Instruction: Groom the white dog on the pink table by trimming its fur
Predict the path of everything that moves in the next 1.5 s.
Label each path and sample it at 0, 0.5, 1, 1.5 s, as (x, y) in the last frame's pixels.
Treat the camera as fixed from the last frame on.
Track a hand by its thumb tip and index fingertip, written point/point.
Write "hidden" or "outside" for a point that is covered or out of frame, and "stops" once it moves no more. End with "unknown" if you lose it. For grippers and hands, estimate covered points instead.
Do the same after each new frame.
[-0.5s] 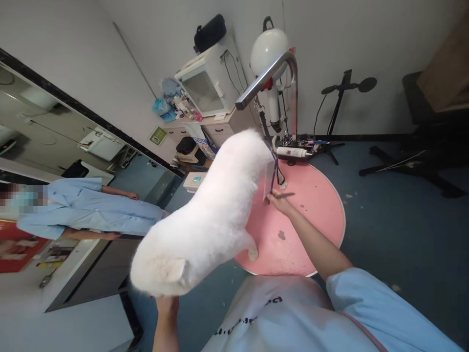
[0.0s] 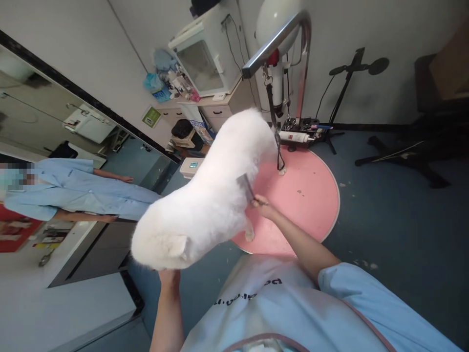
metal grooming comb with purple spine: (245, 188) (249, 211) (250, 236) (289, 220)
dark grooming scissors: hidden hidden (273, 238) (307, 236)
right hand: (254, 206)/(256, 207) (252, 215)/(256, 218) (247, 234)/(249, 238) (286, 233)/(285, 220)

